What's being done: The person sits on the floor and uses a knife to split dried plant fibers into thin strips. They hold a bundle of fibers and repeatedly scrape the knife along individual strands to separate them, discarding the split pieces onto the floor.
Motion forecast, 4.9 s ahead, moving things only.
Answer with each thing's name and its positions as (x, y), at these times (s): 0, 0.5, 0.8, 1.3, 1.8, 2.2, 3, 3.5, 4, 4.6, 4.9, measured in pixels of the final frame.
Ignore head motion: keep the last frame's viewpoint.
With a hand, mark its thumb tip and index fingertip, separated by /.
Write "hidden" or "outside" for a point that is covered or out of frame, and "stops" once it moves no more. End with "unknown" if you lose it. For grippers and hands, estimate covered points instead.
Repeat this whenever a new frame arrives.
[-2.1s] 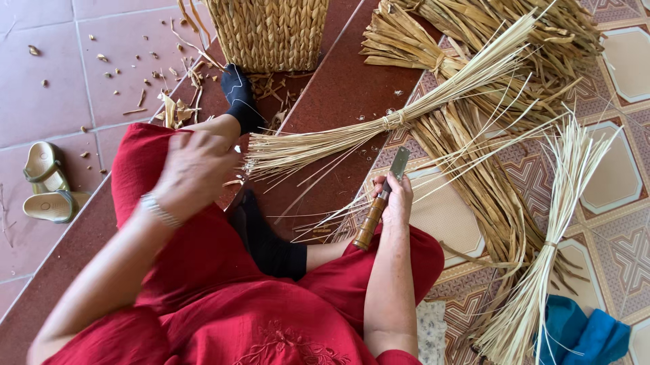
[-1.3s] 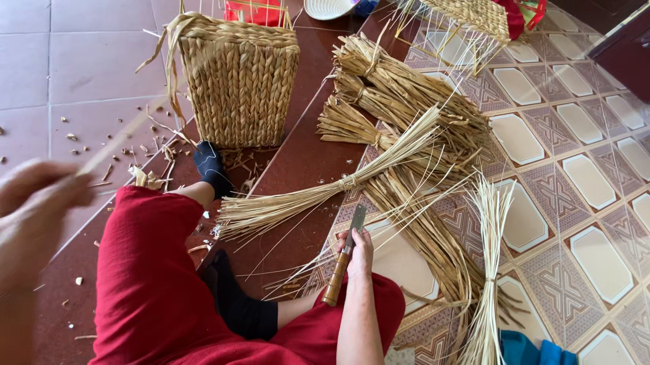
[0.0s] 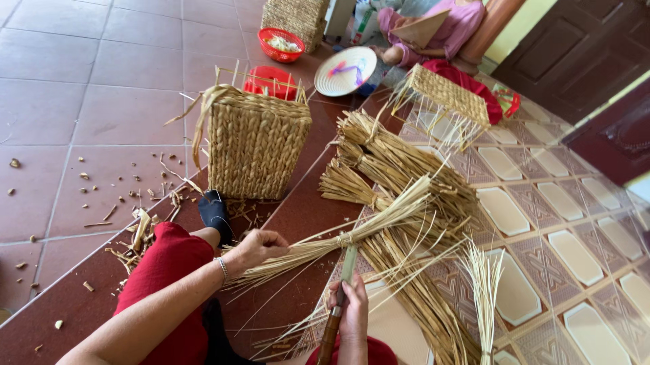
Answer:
knife with wooden handle: (338, 304) (322, 300) (312, 302) (321, 294) (345, 273) (341, 279) (348, 279) (371, 280) (372, 280) (366, 281) (380, 281)
thin pale fiber strip: (310, 239) (304, 260) (299, 266) (306, 264) (324, 249) (332, 250) (356, 248) (337, 245) (335, 243) (328, 246) (318, 243)
left hand: (286, 251)/(287, 251) (292, 268)/(293, 263) (290, 272)/(292, 268) (284, 271)/(284, 270) (280, 258)/(283, 257) (301, 255)/(301, 252) (301, 254)/(302, 246) (280, 239)/(279, 238) (297, 241)/(298, 237) (302, 246)/(302, 245) (289, 243)/(289, 241)
right hand: (344, 283)/(350, 262) (321, 275)/(319, 253) (310, 277)/(308, 261) (320, 271)/(319, 259) (345, 253)/(346, 245) (339, 257)/(340, 249) (350, 257)/(352, 251) (378, 261)/(381, 255) (379, 262)/(384, 256) (370, 261)/(374, 255) (387, 264)/(392, 258)

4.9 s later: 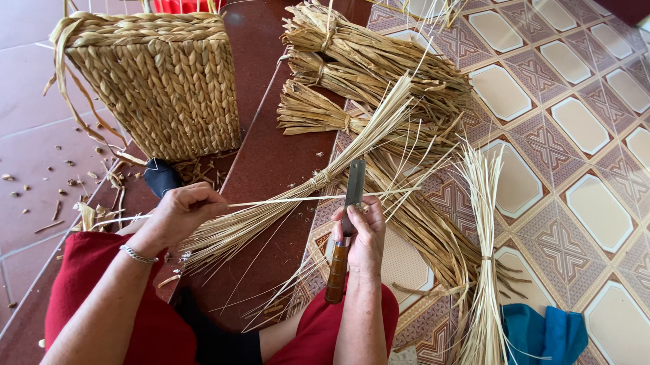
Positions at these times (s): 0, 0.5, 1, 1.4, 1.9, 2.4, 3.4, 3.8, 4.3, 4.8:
knife with wooden handle: (346, 230) (364, 230) (369, 234) (320, 240) (377, 231) (300, 247) (315, 242) (328, 238) (339, 234) (313, 240)
thin pale fiber strip: (259, 203) (236, 203) (246, 181) (277, 207) (347, 197) (390, 182) (378, 187) (350, 198) (326, 202) (277, 212)
left hand: (224, 211)/(224, 208) (203, 208)/(204, 207) (225, 193)/(226, 188) (281, 209)/(281, 206) (236, 215)/(237, 210) (268, 219)/(267, 215) (259, 222)/(260, 217) (238, 221)/(238, 217) (226, 218)/(227, 212) (253, 218)/(252, 215)
right hand: (352, 207)/(357, 198) (375, 209)/(379, 200) (379, 213)/(378, 194) (316, 218)/(315, 206) (388, 209)/(392, 191) (295, 222)/(294, 213) (315, 218)/(316, 210) (330, 215)/(332, 207) (342, 210)/(345, 202) (311, 215)/(314, 207)

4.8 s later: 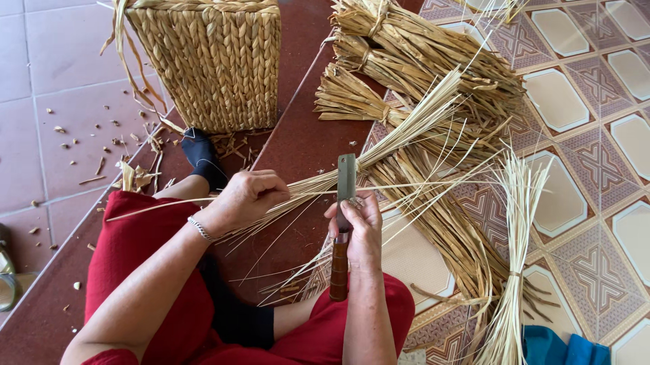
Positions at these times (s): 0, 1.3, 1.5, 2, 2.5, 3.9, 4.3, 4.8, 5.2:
knife with wooden handle: (342, 227) (341, 229) (358, 228) (388, 230) (442, 247) (377, 277) (364, 275) (352, 278) (309, 283)
thin pale fiber strip: (310, 194) (298, 193) (280, 191) (261, 183) (235, 163) (255, 165) (302, 209) (296, 206) (378, 216)
left hand: (286, 196)/(286, 193) (294, 198)/(297, 193) (280, 199)/(281, 193) (256, 188)/(260, 183) (230, 170)/(230, 161) (317, 186)/(316, 162) (305, 216)/(308, 205) (287, 218)/(296, 218) (294, 253)/(301, 253)
right hand: (343, 202)/(347, 194) (346, 204)/(347, 197) (363, 204)/(366, 197) (401, 207)/(406, 199) (469, 225)/(470, 222) (398, 252)/(401, 225) (378, 252)/(380, 236) (359, 257)/(354, 251) (311, 268)/(311, 239)

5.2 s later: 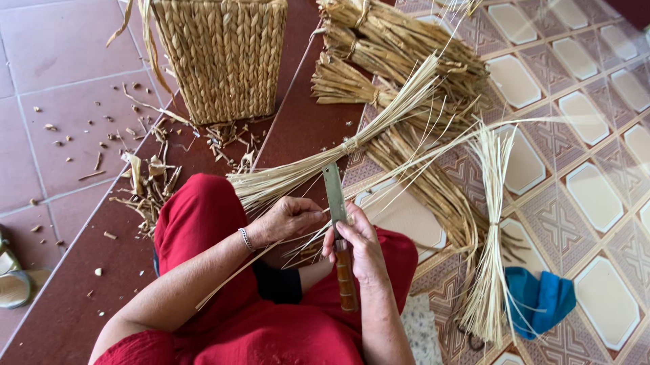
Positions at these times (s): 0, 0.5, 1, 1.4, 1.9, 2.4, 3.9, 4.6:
knife with wooden handle: (340, 236) (368, 225) (333, 229) (343, 228) (352, 223) (338, 225) (316, 217) (326, 221)
thin pale fiber strip: (391, 175) (418, 181) (419, 190) (408, 197) (410, 192) (408, 190) (371, 176) (363, 183)
left hand: (319, 217)/(323, 218) (298, 233)/(303, 228) (309, 218)/(309, 212) (301, 220)/(302, 223) (294, 222)/(297, 223) (311, 219)/(313, 219) (297, 214)/(297, 214) (283, 224)/(283, 228)
right hand: (342, 223)/(337, 200) (370, 213)/(372, 199) (334, 218)/(333, 207) (343, 217)/(341, 211) (354, 213)/(352, 208) (339, 218)/(337, 213) (313, 213)/(312, 208) (324, 209)/(324, 204)

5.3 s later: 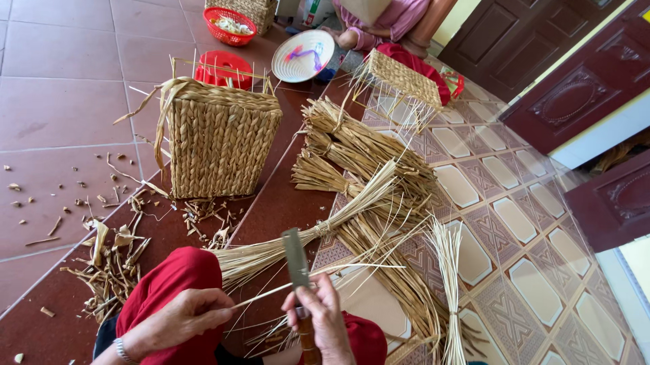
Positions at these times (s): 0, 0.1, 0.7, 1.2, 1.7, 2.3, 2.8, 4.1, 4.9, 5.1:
knife with wooden handle: (303, 299) (283, 303) (289, 303) (276, 310) (277, 312) (284, 313) (305, 310) (337, 299) (372, 316) (364, 323)
thin pale fiber strip: (289, 285) (279, 286) (293, 282) (286, 285) (283, 281) (277, 294) (278, 296) (272, 306) (305, 239) (320, 260)
left hand: (228, 315)/(234, 314) (238, 309)/(243, 308) (240, 310)/(239, 316) (244, 309)/(243, 315) (240, 308)/(240, 313) (234, 321)/(234, 324) (227, 327)/(228, 331) (230, 330)/(231, 329) (285, 259)/(283, 258) (320, 265)/(319, 263)
right hand: (301, 287)/(301, 284) (282, 293)/(282, 290) (290, 293)/(289, 290) (277, 298)/(277, 293) (277, 299)/(275, 292) (282, 299)/(282, 295) (305, 292)/(303, 283) (338, 289)/(335, 277) (383, 307)/(379, 293) (376, 311)/(371, 299)

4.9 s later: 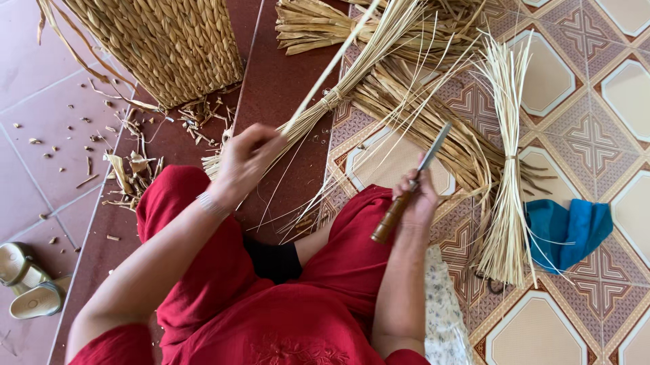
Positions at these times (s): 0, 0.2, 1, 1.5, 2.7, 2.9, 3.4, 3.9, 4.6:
knife with wooden handle: (411, 182) (404, 189) (404, 177) (402, 179) (396, 183) (396, 184) (396, 187) (405, 184) (305, 201)
thin pale fiber strip: (300, 112) (338, 130) hidden hidden hidden hidden hidden hidden hidden
thin pale fiber strip: hidden hidden hidden hidden (82, 169) (118, 128) (111, 164) (103, 202) (265, 166)
left hand: (280, 144)/(279, 143) (338, 136)/(338, 134) (279, 149)/(276, 151) (280, 163)/(279, 153) (108, 184)/(107, 186) (104, 185)/(103, 185) (86, 187)/(85, 183) (29, 200)/(26, 191) (242, 185)/(244, 178)
right hand: (425, 170)/(420, 155) (418, 174)/(412, 161) (416, 164)/(411, 154) (416, 161)/(411, 152) (410, 166)/(405, 154) (409, 167)/(406, 154) (410, 170)/(408, 158) (417, 165)/(413, 155) (296, 178)/(289, 149)

